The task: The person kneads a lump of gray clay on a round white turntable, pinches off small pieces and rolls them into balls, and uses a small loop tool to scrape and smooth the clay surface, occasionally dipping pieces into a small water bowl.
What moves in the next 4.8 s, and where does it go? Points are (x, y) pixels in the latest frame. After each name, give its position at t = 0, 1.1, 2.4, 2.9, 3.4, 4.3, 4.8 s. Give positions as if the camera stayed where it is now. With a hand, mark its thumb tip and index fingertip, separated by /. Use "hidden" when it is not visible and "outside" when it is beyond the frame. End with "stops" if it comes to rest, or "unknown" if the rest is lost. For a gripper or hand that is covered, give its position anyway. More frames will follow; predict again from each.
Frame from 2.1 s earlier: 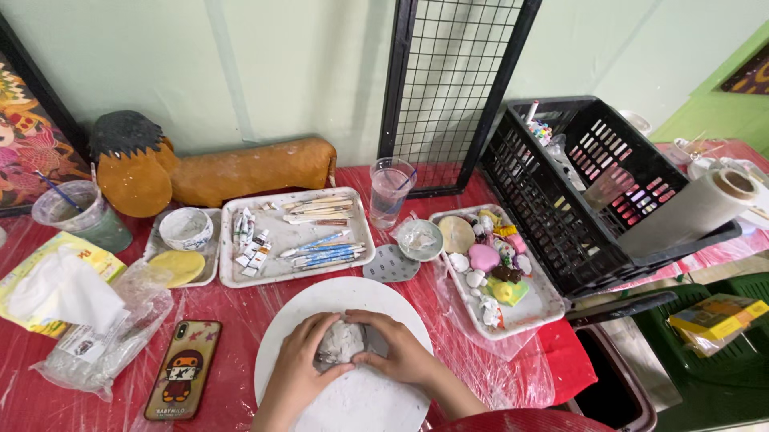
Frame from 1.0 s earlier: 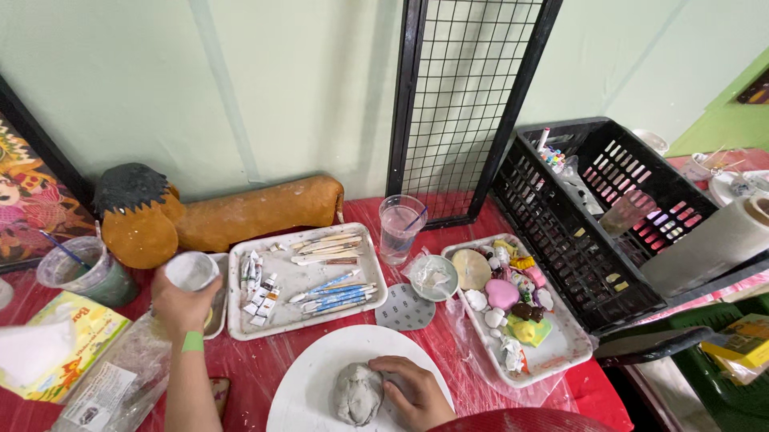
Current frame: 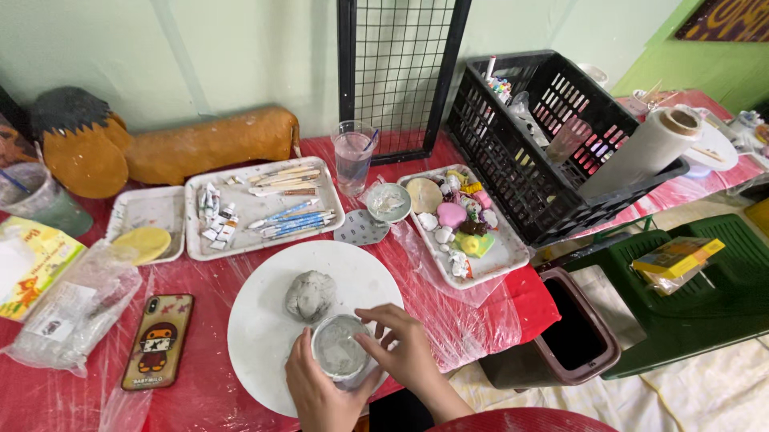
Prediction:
gray clay lump: (310, 295) (310, 295) (310, 295) (312, 295) (203, 311) (210, 311) (215, 311)
left hand: (375, 363)/(305, 330) (366, 381)/(310, 335) (362, 376)/(305, 331) (320, 321)/(304, 271) (225, 314)/(185, 299) (263, 301)/(233, 270) (347, 299)/(334, 262)
right hand: (360, 339)/(358, 314) (346, 356)/(342, 339) (356, 344)/(360, 335) (443, 247)/(456, 225) (438, 244)/(435, 228) (430, 245)/(435, 235) (468, 217)/(471, 211)

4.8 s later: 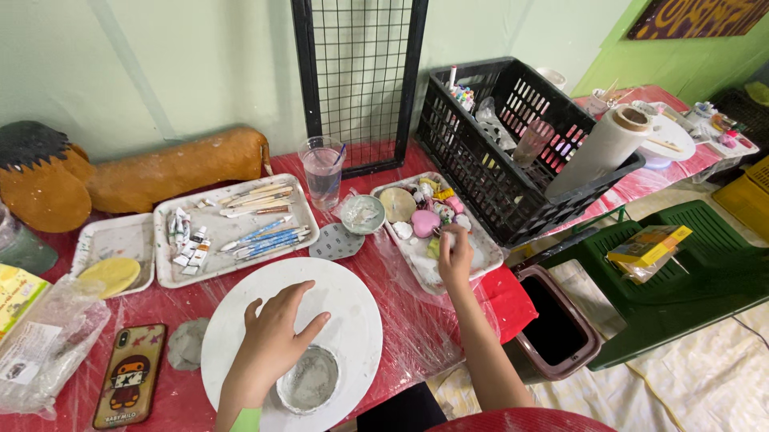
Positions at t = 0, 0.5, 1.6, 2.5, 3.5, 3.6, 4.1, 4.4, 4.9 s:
white clay ball: hidden hidden hidden (344, 284) (310, 386) (307, 378) (249, 364) (259, 335) (280, 346)
small white clay piece: hidden hidden hidden (311, 330) hidden hidden (329, 345) (334, 336) (350, 320)
left hand: (324, 317)/(310, 282) (377, 288)/(373, 268) (431, 283)/(423, 285) (316, 339)/(303, 328) (325, 375)/(321, 366) (315, 372)/(314, 364) (265, 362)/(258, 351) (275, 345)/(263, 321) (311, 386)/(306, 374)
right hand: (439, 226)/(442, 220) (418, 224)/(417, 222) (474, 201)/(465, 205) (351, 278)/(342, 271) (321, 353)/(333, 363) (326, 343)/(332, 358) (318, 352)/(322, 342) (320, 345)/(316, 331) (345, 322)/(346, 326)

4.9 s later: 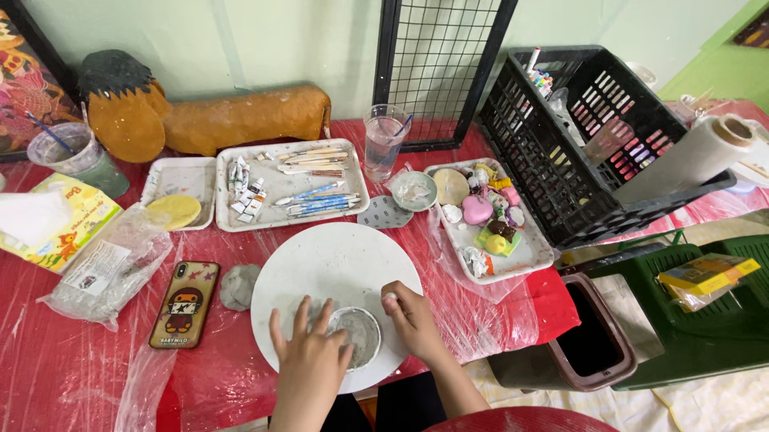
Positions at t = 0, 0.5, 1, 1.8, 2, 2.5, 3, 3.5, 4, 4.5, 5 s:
white clay ball: (326, 309) (347, 325) (346, 317) (345, 303) (325, 293) (308, 291) stops
small white clay piece: (390, 296) (391, 292) hidden hidden hidden hidden hidden hidden (380, 306) (359, 317) (359, 318)
left hand: (347, 352)/(343, 340) (351, 334)/(345, 319) (329, 289)/(323, 273) (351, 314)/(341, 286) (336, 308)/(324, 281) (342, 310)/(331, 296) (359, 318)/(356, 324) (352, 318)/(359, 332) (353, 329)/(346, 313) (354, 313)/(354, 319) (350, 315)/(350, 329)
right hand: (386, 297)/(386, 301) (386, 290)/(381, 295) (369, 292)/(360, 277) (355, 289)/(356, 294) (354, 288)/(359, 284) (365, 319)/(377, 300) (367, 314)/(368, 316) (367, 304)/(362, 323) (375, 313)/(382, 304) (362, 312)/(355, 305) (356, 310)/(360, 320)

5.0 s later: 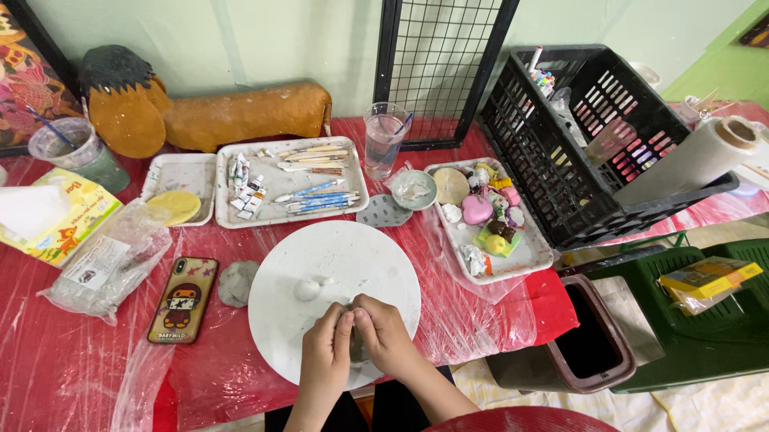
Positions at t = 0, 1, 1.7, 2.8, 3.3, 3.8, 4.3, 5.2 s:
white clay ball: (306, 289) (306, 289) (306, 289) (304, 287) (304, 297) (302, 297) (300, 295) (293, 297)
small white clay piece: (358, 317) (359, 319) (360, 319) (370, 308) (366, 308) (366, 309) hidden hidden
left hand: (349, 313)/(348, 328) (357, 329)/(352, 314) (356, 326)/(358, 321) (319, 308)/(294, 280) (315, 308)/(301, 287) stops
right hand: (355, 309)/(358, 319) (355, 322)/(363, 314) (356, 328)/(371, 324) (371, 308)/(365, 303) (359, 315)/(367, 299) (358, 317)/(355, 303) (359, 316)/(355, 307) (365, 324)/(368, 308)

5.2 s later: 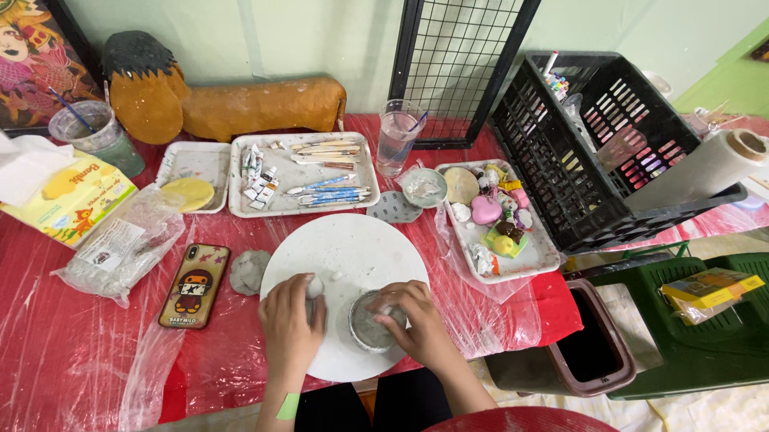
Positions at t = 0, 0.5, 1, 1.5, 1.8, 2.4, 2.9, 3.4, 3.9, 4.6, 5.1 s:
white clay ball: (312, 287) (317, 278) (325, 265) (325, 265) (325, 265) (325, 265) (325, 265) (325, 265) (317, 291) (306, 292) (340, 304)
small white clay piece: (335, 275) (325, 282) (351, 309) (369, 310) (364, 314) hidden hidden hidden (415, 285) (399, 302) hidden
left hand: (323, 298)/(312, 276) (329, 295)/(328, 281) (351, 316)/(345, 301) (370, 319)/(362, 311) (364, 320)/(364, 314) (367, 304)/(380, 319) (375, 293)/(378, 312) (387, 314)/(377, 297) (320, 296)/(308, 283) (305, 304)/(298, 282) (339, 318)/(331, 300)
right hand: (375, 318)/(378, 303) (382, 302)/(364, 279) (378, 303)/(385, 289) (376, 312)/(379, 312) (365, 313)/(374, 313) (376, 301)/(379, 304) (387, 291)/(384, 299) (392, 286)/(394, 300) (418, 288)/(418, 281) (396, 310)/(396, 298) (397, 310)/(392, 289)

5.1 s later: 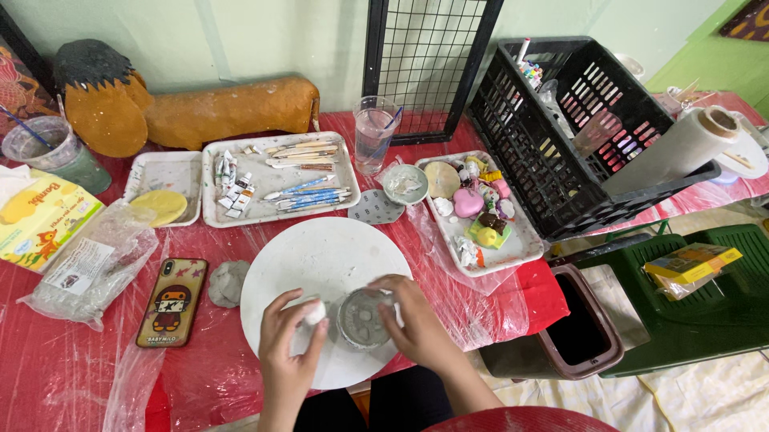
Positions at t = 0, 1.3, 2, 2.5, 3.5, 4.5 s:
small white clay-stained bowl: (365, 318) (365, 318) (365, 318) (361, 312) (338, 300) (326, 304)
white clay ball: (312, 312) (326, 305) (362, 320) (302, 306) (334, 312) (347, 304)
left hand: (324, 321)/(314, 304) (328, 314)/(323, 291) (366, 331)/(347, 309) (310, 315)/(293, 296) (338, 320)/(322, 291) (333, 314)/(326, 303)
right hand: (382, 309)/(375, 288) (389, 298)/(389, 292) (367, 328)/(369, 303) (349, 348)/(365, 278) (339, 322)/(338, 280) (336, 309)/(338, 281)

